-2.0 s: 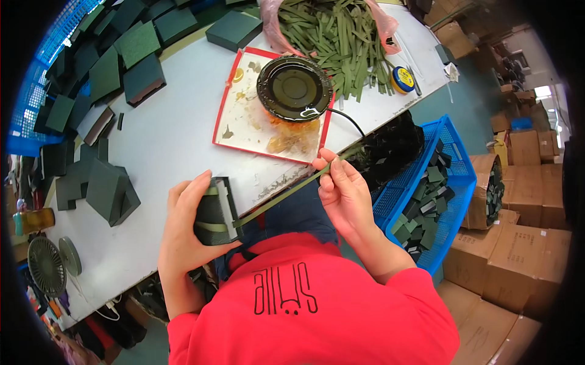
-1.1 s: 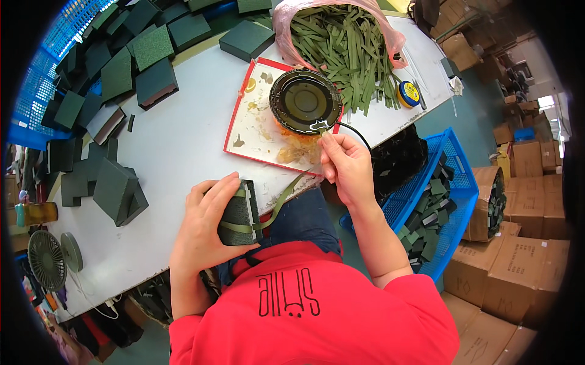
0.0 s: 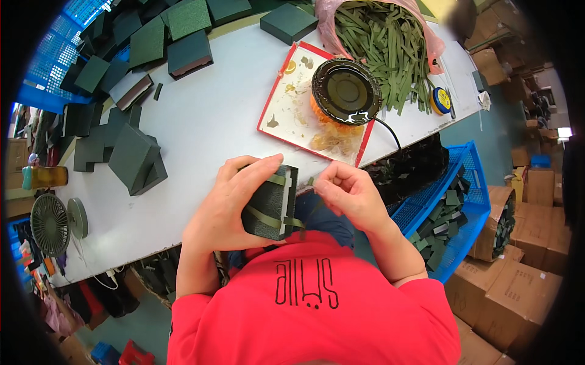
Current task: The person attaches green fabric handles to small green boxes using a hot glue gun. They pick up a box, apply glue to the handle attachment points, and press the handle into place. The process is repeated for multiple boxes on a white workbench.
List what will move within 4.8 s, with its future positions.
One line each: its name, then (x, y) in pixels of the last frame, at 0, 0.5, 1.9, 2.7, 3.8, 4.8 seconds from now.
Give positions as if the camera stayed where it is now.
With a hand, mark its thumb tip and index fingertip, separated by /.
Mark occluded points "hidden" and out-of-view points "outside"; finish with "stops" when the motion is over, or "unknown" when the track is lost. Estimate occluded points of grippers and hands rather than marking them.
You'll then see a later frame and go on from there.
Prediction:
small dark green box: (271, 203) (274, 209) (276, 215) (201, 152) (200, 147) (200, 145)
green fabric handle strip: (304, 219) (308, 238) (308, 225) (257, 144) (255, 124) (257, 121)
left hand: (276, 232)/(279, 163) (277, 234)/(288, 167) (275, 236)/(294, 186) (218, 180)/(193, 131) (215, 183)/(192, 138) (219, 180)/(196, 137)
right hand: (316, 185)/(318, 190) (298, 192)/(308, 197) (295, 193)/(304, 200) (429, 100)/(428, 103) (340, 72)/(345, 72) (346, 56)/(347, 58)

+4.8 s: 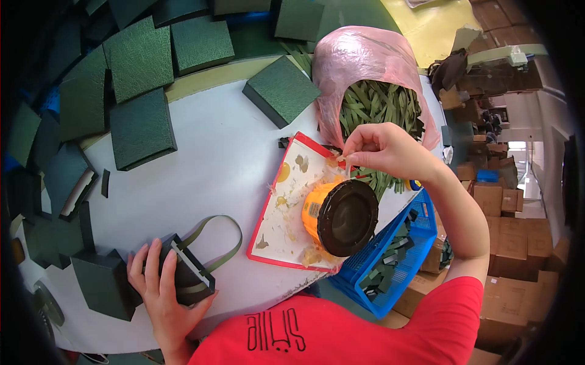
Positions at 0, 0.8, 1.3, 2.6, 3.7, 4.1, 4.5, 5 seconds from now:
small dark green box: (183, 272) (169, 281) stops
green fabric handle strip: (236, 224) (218, 208) (218, 208) (218, 208) (218, 208) (218, 208) (218, 208) (220, 203)
short translucent glue stick: (348, 167) (367, 153) (414, 211) (376, 226) (357, 226) stops
short translucent glue stick: hidden (349, 132) (396, 174) (341, 215) (417, 253) (399, 251) (287, 177) (269, 221)
left hand: (204, 290)/(172, 255) (253, 274)/(261, 250) (382, 202)/(409, 163) (333, 213)/(327, 190) (397, 261)/(402, 246) (361, 265)/(363, 250) (268, 178)/(260, 170) (256, 214)/(255, 202)
right hand: (349, 160)/(348, 158) (370, 140)/(365, 132) (407, 190)/(414, 182) (384, 209)/(376, 199) (395, 231)/(390, 210) (386, 221)/(375, 212) (399, 192)/(412, 154) (432, 169)/(424, 157)

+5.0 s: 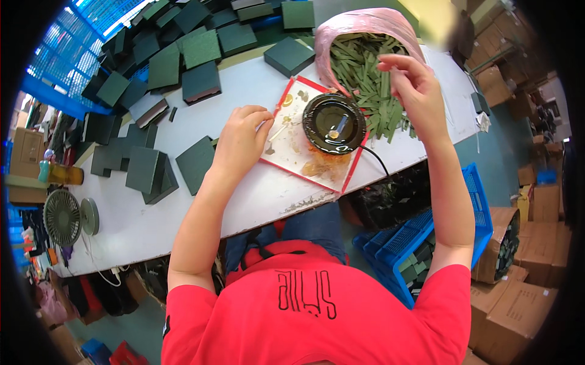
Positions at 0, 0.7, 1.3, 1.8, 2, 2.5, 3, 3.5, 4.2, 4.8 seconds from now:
small dark green box: (197, 164) (207, 163) (158, 289) hidden hidden hidden hidden hidden hidden hidden
green fabric handle strip: (254, 139) (248, 136) (166, 259) hidden hidden hidden hidden hidden hidden hidden
small dark green box: (146, 170) (146, 170) (146, 170) (146, 170) (152, 165) (220, 190) (227, 184) (229, 184) (236, 185) (236, 185)
green fabric handle strip: hidden hidden hidden hidden hidden hidden hidden (398, 110) (351, 176) (351, 174)
left hand: (266, 122)/(267, 116) (232, 175)/(222, 136) (173, 295)/(152, 275) (154, 182)/(125, 161) (162, 175)/(133, 147) (208, 213)/(220, 186) (240, 202)/(221, 163) (241, 201)/(222, 164) (243, 206)/(226, 159) (244, 204)/(226, 160)
right hand: (396, 71)/(384, 63) (388, 177)/(379, 170) (355, 207)/(356, 214) (387, 201)/(387, 197) (402, 197)/(400, 196) (401, 157)/(402, 151) (371, 98)/(363, 94) (409, 112)/(408, 104) (362, 163)/(357, 164) (363, 169)/(354, 166)

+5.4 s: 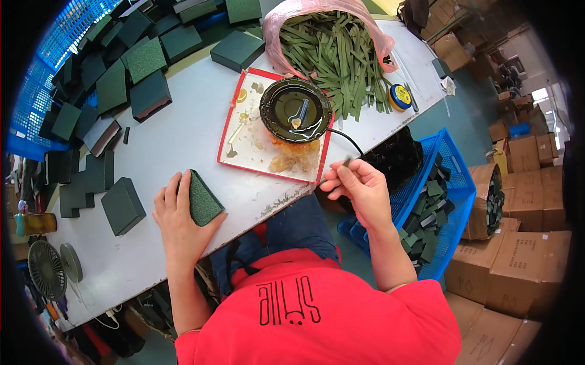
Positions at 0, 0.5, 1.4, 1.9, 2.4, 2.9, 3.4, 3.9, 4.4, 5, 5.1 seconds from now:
small dark green box: (202, 199) (202, 199) (203, 199) (231, 220) (237, 222) (240, 223) (230, 219) (237, 224) (231, 214) (221, 226) (217, 228)
green fabric handle strip: (338, 173) (320, 169) (316, 169) (274, 225) (262, 238) (264, 233) (265, 227) (265, 224) (265, 220) (285, 215) (294, 205)
right hand: (341, 167)/(330, 163) (320, 144)/(311, 156) (318, 142)/(313, 155) (278, 227)/(281, 234) (261, 239)/(270, 248) (264, 235)/(272, 241) (292, 201)/(285, 196) (262, 234)/(267, 226) (293, 206)/(286, 202) (324, 184)/(308, 179) (331, 179)/(315, 173)

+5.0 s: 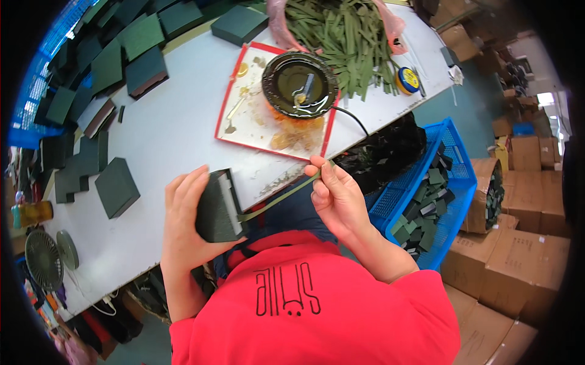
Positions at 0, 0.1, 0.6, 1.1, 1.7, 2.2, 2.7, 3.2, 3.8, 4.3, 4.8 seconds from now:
small dark green box: (218, 206) (213, 208) (219, 207) (241, 207) (238, 207) (242, 214) (245, 217) (248, 218) (250, 214) (237, 206) (245, 206)
green fabric handle strip: (285, 195) (295, 185) (293, 179) (289, 183) (289, 186) (283, 233) (287, 239) (290, 236) (282, 231) (280, 210) (279, 176)
left hand: (238, 232)/(210, 175) (232, 234)/(202, 177) (239, 235)/(211, 176) (254, 236)/(239, 178) (250, 233)/(237, 179) (255, 238)/(242, 173) (257, 242)/(246, 176) (254, 239)/(256, 185) (256, 238)/(260, 184) (246, 229)/(240, 178) (250, 230)/(252, 185)
right hand: (327, 164)/(311, 158) (335, 159)/(318, 152) (337, 139)/(324, 144) (321, 121)/(313, 134) (320, 120)/(313, 135) (278, 186)/(279, 198) (269, 194)/(280, 206) (268, 196)/(283, 206) (267, 195)/(280, 204) (281, 196)/(283, 196) (273, 194)/(276, 199)

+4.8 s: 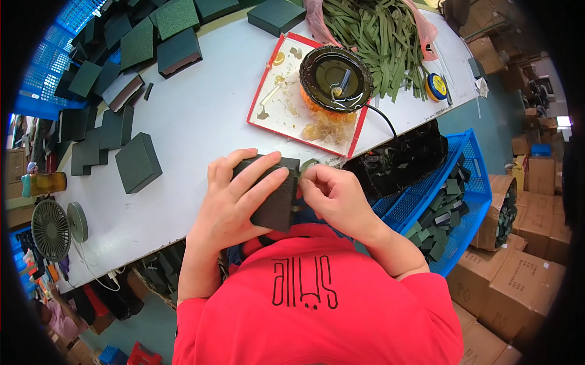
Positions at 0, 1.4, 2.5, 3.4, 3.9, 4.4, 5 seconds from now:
small dark green box: (271, 193) (206, 168) (215, 172) (223, 166) (222, 166) (227, 167) (233, 169)
green fabric handle strip: (308, 166) (168, 131) (228, 177) (231, 175) (229, 176) (230, 179) (231, 184)
green fabric handle strip: hidden (373, 72) (414, 89) (353, 149) (343, 150) (341, 150) (338, 159)
left hand: (273, 217)/(282, 172) (183, 175)/(174, 177) (240, 196)/(234, 153) (239, 190)/(226, 141) (237, 190)/(225, 141) unknown
right hand: (301, 183)/(302, 189) (391, 78)/(387, 68) (421, 92)/(418, 84) (363, 138)/(355, 140) (355, 118)/(350, 125) (351, 114)/(349, 123) (343, 145)/(343, 154)

